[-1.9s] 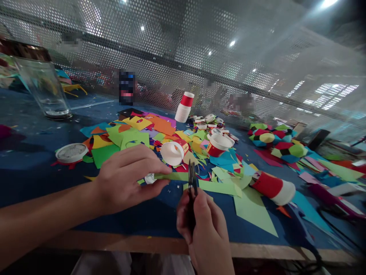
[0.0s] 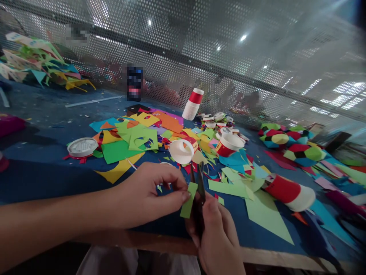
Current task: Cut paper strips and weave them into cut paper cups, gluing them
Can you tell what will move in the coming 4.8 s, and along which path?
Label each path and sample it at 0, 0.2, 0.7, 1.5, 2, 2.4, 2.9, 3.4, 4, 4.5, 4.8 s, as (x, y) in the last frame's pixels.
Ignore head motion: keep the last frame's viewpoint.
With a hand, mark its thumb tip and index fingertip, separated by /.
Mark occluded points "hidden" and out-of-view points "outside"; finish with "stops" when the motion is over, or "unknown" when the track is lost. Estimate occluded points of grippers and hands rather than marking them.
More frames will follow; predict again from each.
black thread snips: (198, 195) (198, 193) (199, 194) (198, 197) (189, 197) (188, 197) (191, 197) (190, 197) (198, 198) stops
short light green paper strip: (189, 200) (188, 200) (188, 201) (178, 177) (172, 178) (171, 178) (172, 179) (173, 181) (180, 178) (179, 177) (181, 181)
left hand: (185, 192)/(180, 201) (185, 191)/(180, 200) (186, 194)/(180, 202) (177, 179)/(171, 178) (171, 183)/(169, 177) (170, 181)/(166, 177) (170, 182)/(165, 179) (170, 186)/(165, 181) (180, 183)/(175, 176) (183, 186)/(174, 179) (184, 191)/(174, 182)
right hand: (209, 190)/(185, 208) (207, 190)/(183, 209) (206, 191)/(191, 218) (203, 195)/(182, 208) (194, 192)/(176, 209) (189, 193)/(175, 209) (193, 195)/(179, 208) (195, 194)/(180, 211) (201, 194)/(185, 208) (202, 191)/(185, 208) (203, 194)/(188, 209)

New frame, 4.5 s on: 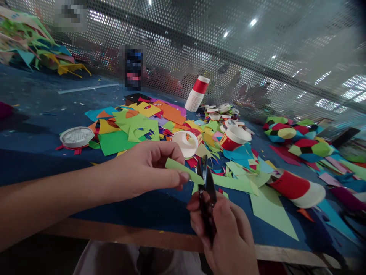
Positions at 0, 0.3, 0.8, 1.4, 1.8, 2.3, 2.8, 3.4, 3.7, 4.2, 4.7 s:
black thread snips: (207, 196) (207, 196) (208, 195) (212, 199) (214, 199) (214, 198) (215, 200) (216, 200) (211, 197) (205, 198) (230, 195)
short light green paper strip: (185, 172) (186, 176) (189, 180) (198, 182) (199, 188) (199, 191) (201, 195) (199, 192) (192, 188) (188, 189) (192, 177)
left hand: (189, 182)/(179, 174) (190, 187)/(178, 178) (194, 187)/(180, 180) (193, 190)/(188, 196) (194, 196)/(174, 204) (194, 202)/(170, 208) (198, 209)/(175, 216) (196, 205)/(175, 211) (185, 197)/(170, 203) (175, 194)/(159, 197) (190, 186)/(174, 194)
right hand: (211, 188)/(190, 205) (212, 191)/(193, 206) (212, 190)/(196, 206) (218, 188)/(195, 203) (217, 192)/(198, 199) (218, 194)/(201, 200) (220, 192)/(201, 205) (222, 190)/(198, 206) (219, 193)/(192, 210) (213, 195)/(193, 201) (249, 193)/(207, 200)

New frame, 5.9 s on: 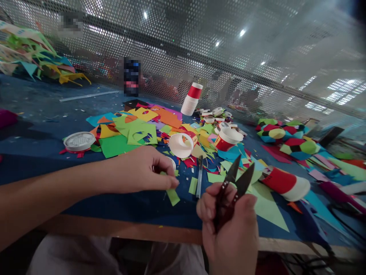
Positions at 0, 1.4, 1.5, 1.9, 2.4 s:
black thread snips: (231, 191) (229, 186) (238, 187) (254, 195) (248, 195)
short light green paper strip: (172, 194) (190, 182) (193, 182) (195, 187) (207, 182)
left hand: (177, 183)/(169, 189) (204, 173)/(201, 172) (204, 172)/(201, 171) (199, 171)/(201, 170) (207, 168)/(212, 168)
right hand: (248, 189)/(208, 192) (208, 185)/(223, 191) (212, 184)/(226, 193) (222, 187)/(236, 200) (215, 186)/(228, 198)

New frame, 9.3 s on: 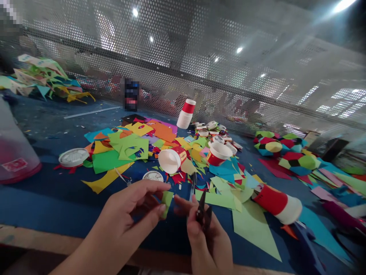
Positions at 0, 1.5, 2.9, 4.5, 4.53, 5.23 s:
black thread snips: (204, 215) (178, 229) (189, 218) (201, 228) stops
short light green paper strip: (166, 203) (176, 217) (184, 226) (149, 219) stops
left hand: (164, 204)/(172, 191) (171, 220)/(164, 192) (185, 226)/(174, 198) (113, 165)/(110, 162) (114, 165)/(111, 161) (121, 159)/(118, 139)
right hand: (187, 215)/(180, 211) (171, 240)/(169, 238) (191, 232)/(177, 242) (205, 221)/(183, 217) stops

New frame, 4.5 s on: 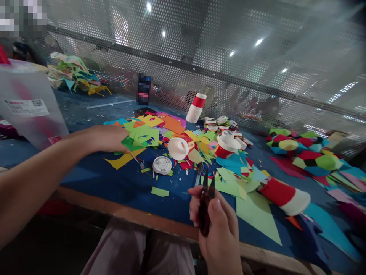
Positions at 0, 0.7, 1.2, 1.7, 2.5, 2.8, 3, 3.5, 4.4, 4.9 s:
black thread snips: (206, 200) (205, 200) (207, 199) (201, 194) (195, 192) (198, 193) (201, 192) (255, 199) (223, 185) (223, 185)
bright green paper sheet: (130, 145) (129, 140) (129, 140) (133, 141) (136, 138) (135, 125) (132, 118) (128, 145) stops
left hand: (129, 149)/(127, 145) (135, 144)/(133, 127) (133, 145)/(134, 127) (135, 146)/(137, 123) (130, 145)/(136, 122) (129, 128)/(127, 124) (127, 116)/(128, 114) (133, 127)/(135, 122) (136, 132)/(137, 136) (135, 132)/(139, 136)
right hand: (209, 194)/(190, 192) (210, 193)/(190, 191) (210, 192)/(191, 189) (200, 188)/(186, 187) (193, 188)/(184, 182) (197, 191)/(188, 184) (200, 191)/(190, 184) (232, 198)/(239, 196) (219, 190)/(221, 184) (229, 194)/(219, 185)

